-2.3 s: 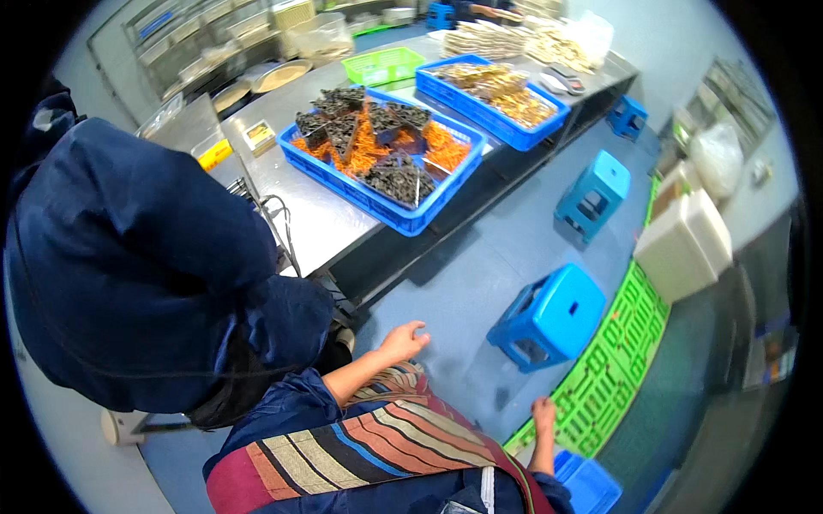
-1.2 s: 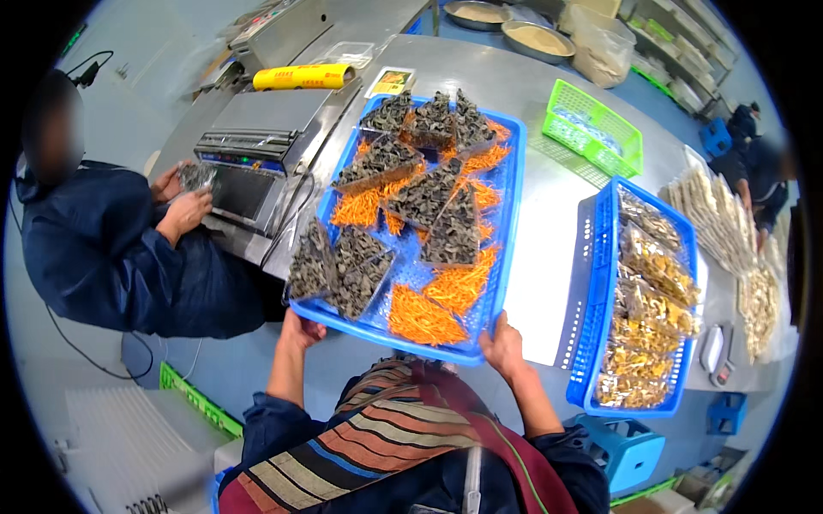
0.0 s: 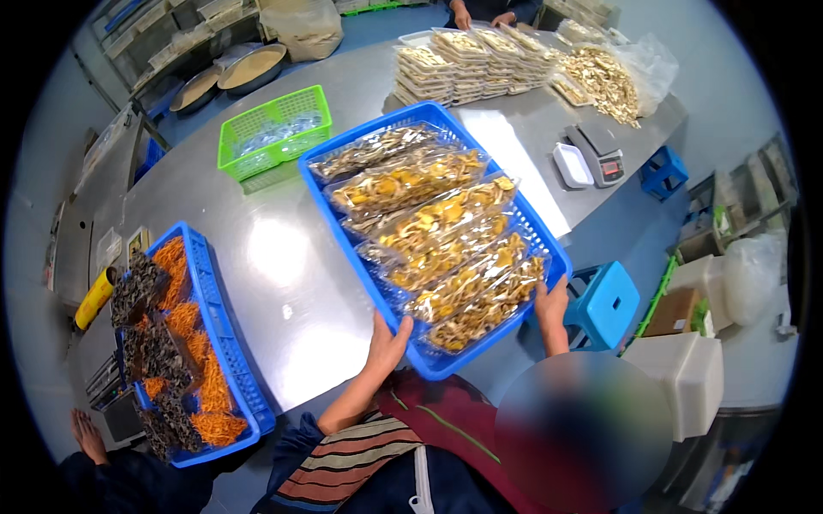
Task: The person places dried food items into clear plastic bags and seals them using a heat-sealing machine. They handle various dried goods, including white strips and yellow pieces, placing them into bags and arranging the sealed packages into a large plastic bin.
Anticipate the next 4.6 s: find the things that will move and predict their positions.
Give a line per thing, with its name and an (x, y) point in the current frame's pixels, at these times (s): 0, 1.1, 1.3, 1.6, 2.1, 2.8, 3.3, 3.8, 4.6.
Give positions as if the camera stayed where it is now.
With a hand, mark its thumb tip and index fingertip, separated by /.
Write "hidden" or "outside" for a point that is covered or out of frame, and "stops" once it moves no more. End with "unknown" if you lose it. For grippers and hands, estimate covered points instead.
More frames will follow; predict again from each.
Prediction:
blue basket of yellow mushroom trays: (435, 238) (421, 229) stops
long clear plastic bag: hidden (408, 192) (284, 301) (269, 312) (283, 318) (314, 304) (321, 288) (238, 322) (253, 281)
long clear tray of yellow dried mushrooms: (440, 216) (440, 216) (440, 216) (440, 216) (440, 216) (440, 216) (440, 216) (440, 216) (370, 259)
left hand: (402, 324)/(381, 305) (392, 312)/(369, 285) (307, 347)/(315, 340) (294, 360)/(302, 374) (279, 382)/(262, 366) (333, 399)/(325, 377) (335, 394)/(323, 371) (230, 362)/(233, 356) (263, 314)/(257, 325)
right hand: (546, 283)/(559, 276) (428, 240)/(427, 238) (311, 345)/(316, 339) (314, 374)/(322, 368) (306, 385)/(301, 381) (290, 272)/(315, 244) (295, 251)/(316, 231) (357, 303)/(346, 281) (403, 299)/(386, 248)

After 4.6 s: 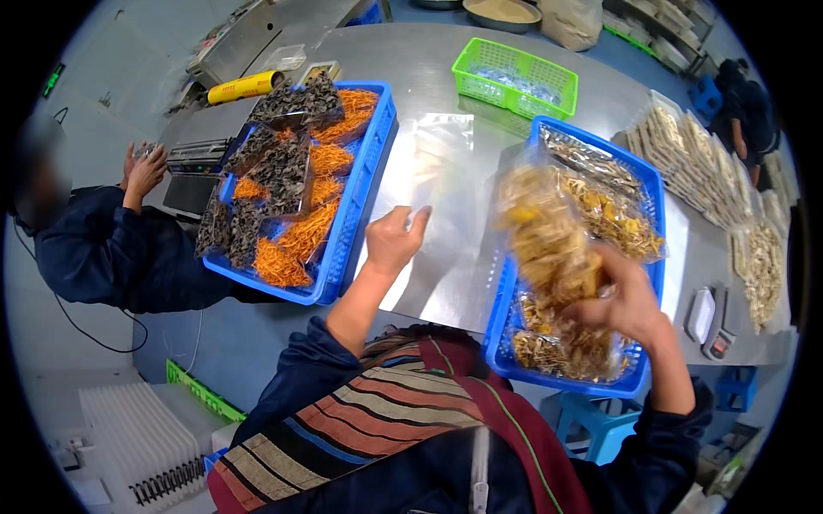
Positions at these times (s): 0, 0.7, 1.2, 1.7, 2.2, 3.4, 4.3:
long clear plastic bag: (440, 180) (418, 165) (424, 152) (418, 147) (427, 169) (447, 179) (449, 156)
long clear tray of yellow dried mushrooms: (553, 251) (445, 274) (430, 280) (439, 282) (447, 283) (446, 298) (449, 289)
left hand: (425, 212)/(410, 216) (397, 198)/(397, 196) (399, 202)/(400, 197) (411, 205)/(409, 211) (417, 212)/(417, 204) (423, 233)/(426, 231) (436, 223)/(446, 223)
right hand: (571, 306)/(584, 257) (424, 257)/(460, 245) (442, 203)/(446, 216) (455, 206)/(460, 214) (465, 215)/(474, 220) (457, 233)/(455, 235) (468, 223)/(459, 229)

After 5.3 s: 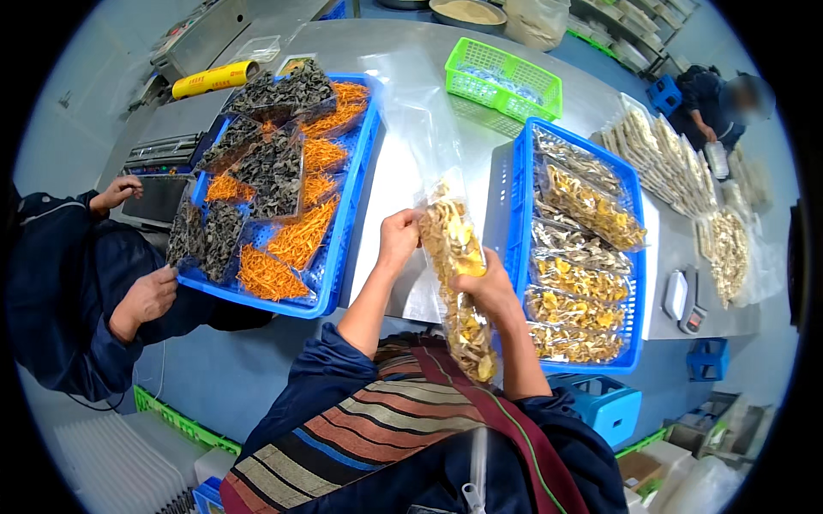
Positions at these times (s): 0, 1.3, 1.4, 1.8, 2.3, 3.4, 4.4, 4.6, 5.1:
long clear plastic bag: (418, 139) (431, 155) (425, 150) (423, 151) (440, 158) (437, 162) (446, 145) (443, 144) (455, 151)
long clear tray of yellow dried mushrooms: (459, 283) (443, 290) (443, 291) (439, 293) (447, 297) (460, 298) (432, 289) (446, 290) (450, 290)
left hand: (421, 221)/(427, 222) (421, 213)/(420, 212) (421, 217)/(420, 216) (420, 215)/(418, 214) (433, 208)/(430, 207) (440, 226)/(440, 224) (429, 188)/(429, 185) (431, 195)/(431, 191) (435, 208)/(438, 203)
right hand: (452, 280)/(473, 249) (425, 264)/(462, 264) (426, 263)/(463, 263) (420, 269)/(459, 266) (466, 234)/(469, 228) (471, 228)/(470, 226) (474, 205)/(473, 198) (473, 207)/(470, 209) (486, 223)/(484, 225)

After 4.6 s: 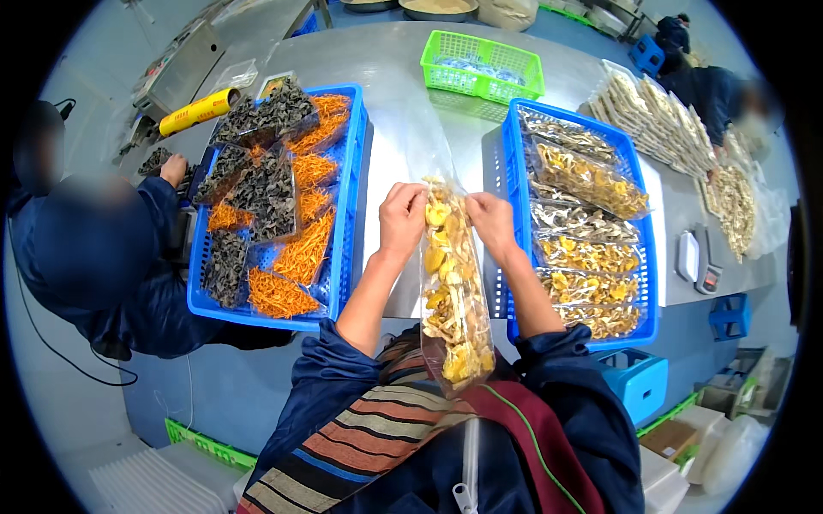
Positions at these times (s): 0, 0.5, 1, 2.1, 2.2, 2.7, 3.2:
long clear plastic bag: (431, 141) (442, 147) (440, 139) (415, 150) (416, 151) (437, 163) (454, 168)
long clear tray of yellow dried mushrooms: (454, 285) (456, 285) (457, 289) (446, 256) (447, 258) (444, 277) (449, 280)
left hand: (426, 194)/(426, 190) (430, 206)/(432, 201) (436, 203)/(437, 203) (424, 223)/(413, 213) (421, 220)/(415, 213) (422, 240)/(426, 240) (440, 245)/(445, 246)
right hand: (470, 199)/(468, 202) (484, 214)/(483, 216) (473, 207)/(477, 210) (445, 290)/(470, 249) (447, 289)/(472, 248) (435, 326)/(473, 276) (433, 344)/(475, 290)

